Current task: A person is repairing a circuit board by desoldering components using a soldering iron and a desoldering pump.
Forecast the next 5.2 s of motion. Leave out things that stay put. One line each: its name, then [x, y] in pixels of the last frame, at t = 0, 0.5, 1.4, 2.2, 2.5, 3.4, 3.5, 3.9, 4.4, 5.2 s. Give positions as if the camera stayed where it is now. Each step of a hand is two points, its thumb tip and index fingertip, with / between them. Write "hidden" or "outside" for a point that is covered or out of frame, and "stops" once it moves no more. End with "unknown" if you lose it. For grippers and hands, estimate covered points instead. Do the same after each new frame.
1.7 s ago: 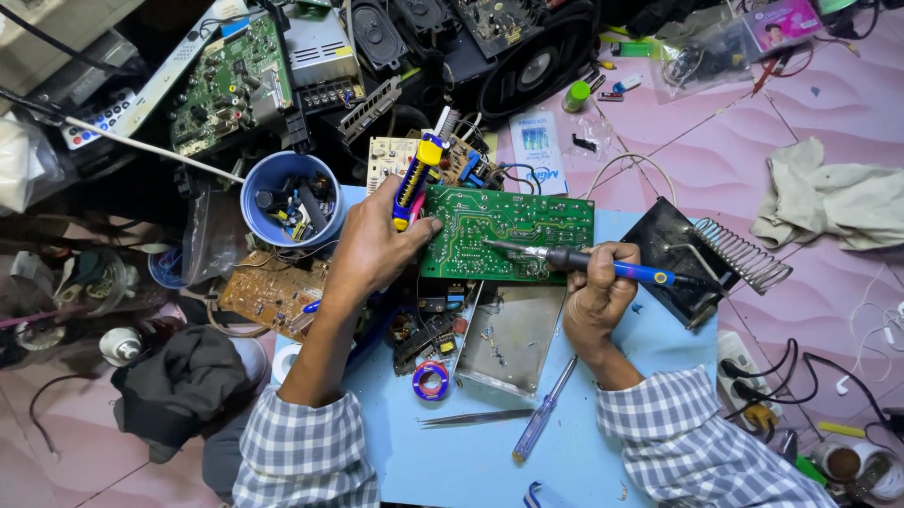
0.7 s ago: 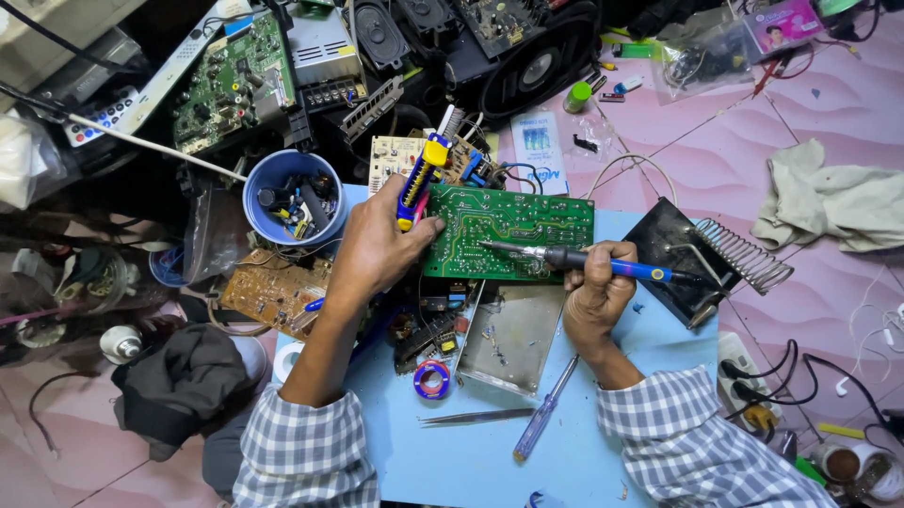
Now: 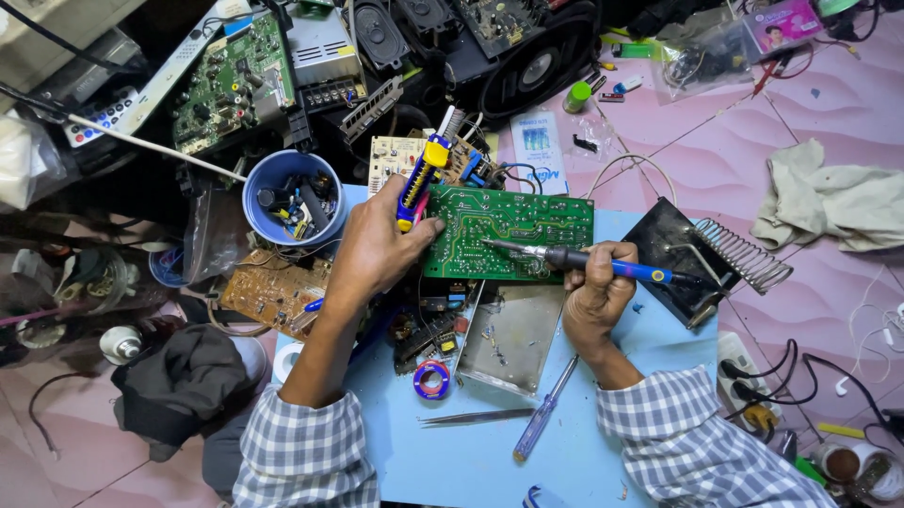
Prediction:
right hand: [606, 247]/[593, 255] [606, 246]/[593, 255] [580, 243]/[589, 252] [588, 244]/[588, 251] [587, 243]/[587, 250] [622, 249]/[587, 253] [649, 260]/[587, 248] [648, 255]/[613, 248] [647, 249]/[614, 251] [636, 245]/[605, 251]

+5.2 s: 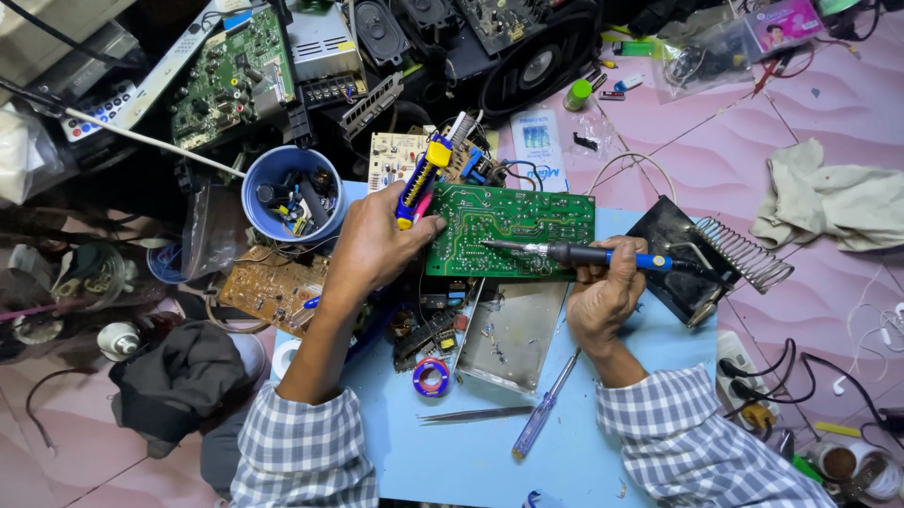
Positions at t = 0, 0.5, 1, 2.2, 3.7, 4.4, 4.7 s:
blue and yellow desoldering pump: [421, 182] [422, 183] [439, 202] [482, 225] [395, 188] [390, 184] [389, 182]
pink and white toothbrush: [424, 203] [424, 204] [438, 221] [473, 223] [398, 210] [394, 213] [402, 210]
left hand: [436, 223]/[418, 216] [438, 226]/[419, 219] [448, 240]/[433, 242] [465, 259]/[462, 247] [403, 229]/[399, 221] [404, 228]/[392, 227] [416, 229]/[409, 227]

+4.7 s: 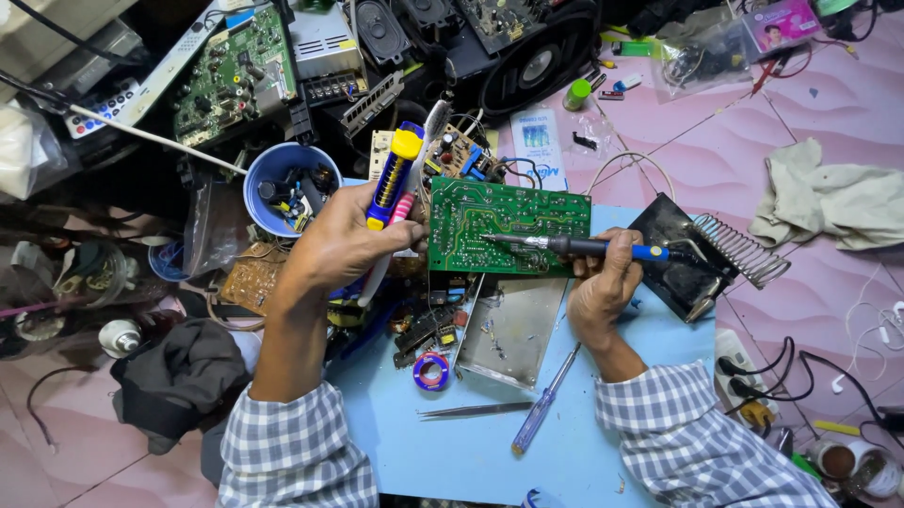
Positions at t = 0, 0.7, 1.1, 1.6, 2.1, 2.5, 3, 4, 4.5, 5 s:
blue and yellow desoldering pump: [390, 178] [423, 187] [448, 204] [398, 185] [402, 188] [399, 200] [405, 206] [451, 205] [405, 193] [426, 199]
pink and white toothbrush: [403, 206] [430, 212] [446, 221] [397, 205] [390, 238] [385, 260] [394, 255] [397, 285] [400, 306] [400, 306]
left hand: [416, 224]/[409, 223] [444, 230]/[429, 226] [449, 238]/[440, 234] [394, 217]/[390, 208] [411, 220]/[406, 211] [399, 233]/[385, 235] [404, 232]/[387, 247] [454, 234]/[443, 207] [402, 216]/[398, 183] [429, 221]/[419, 215]

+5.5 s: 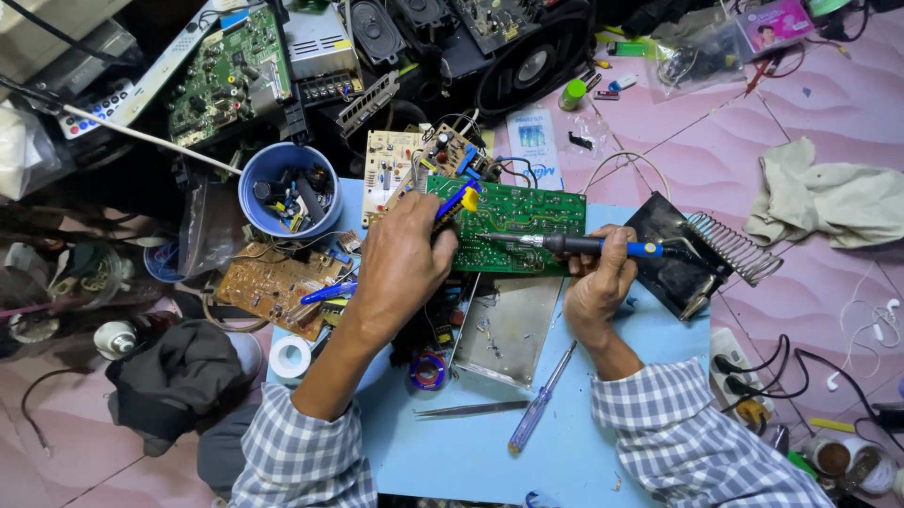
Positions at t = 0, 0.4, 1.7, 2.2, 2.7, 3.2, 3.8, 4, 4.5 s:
blue and yellow desoldering pump: [449, 210] [419, 200] [438, 197] [439, 202] [421, 194] [421, 193] [422, 193] [437, 205] [462, 219]
left hand: [445, 230]/[444, 221] [446, 231]/[445, 222] [442, 225]/[430, 213] [444, 229]/[426, 216] [431, 227]/[414, 207] [432, 223]/[421, 213] [420, 222]/[415, 212] [428, 239]/[425, 227] [448, 253]/[448, 240]

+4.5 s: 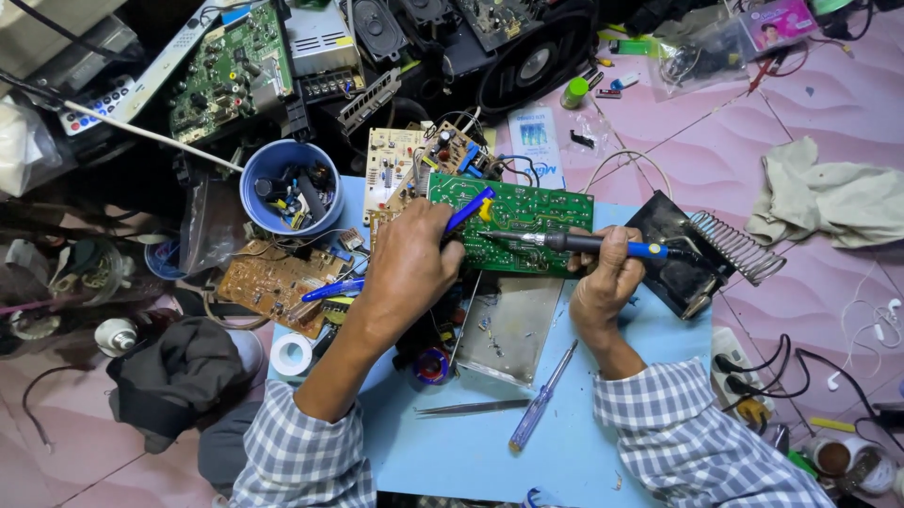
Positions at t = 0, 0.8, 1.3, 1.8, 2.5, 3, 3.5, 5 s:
blue and yellow desoldering pump: [463, 216] [466, 215] [465, 216] [466, 218] [462, 212] [459, 211] [437, 192] [334, 151]
left hand: [449, 250]/[449, 237] [452, 244]/[452, 233] [452, 244]/[453, 233] [451, 244]/[454, 231] [448, 241]/[448, 228] [447, 241]/[448, 226] [432, 223]/[432, 208] [378, 166]/[330, 109]
right hand: [621, 230]/[586, 239] [627, 236]/[596, 243] [623, 263]/[598, 268] [629, 239]/[597, 247] [625, 230]/[592, 239] [628, 231]/[598, 239] [623, 233]/[592, 240] [620, 231]/[590, 240]

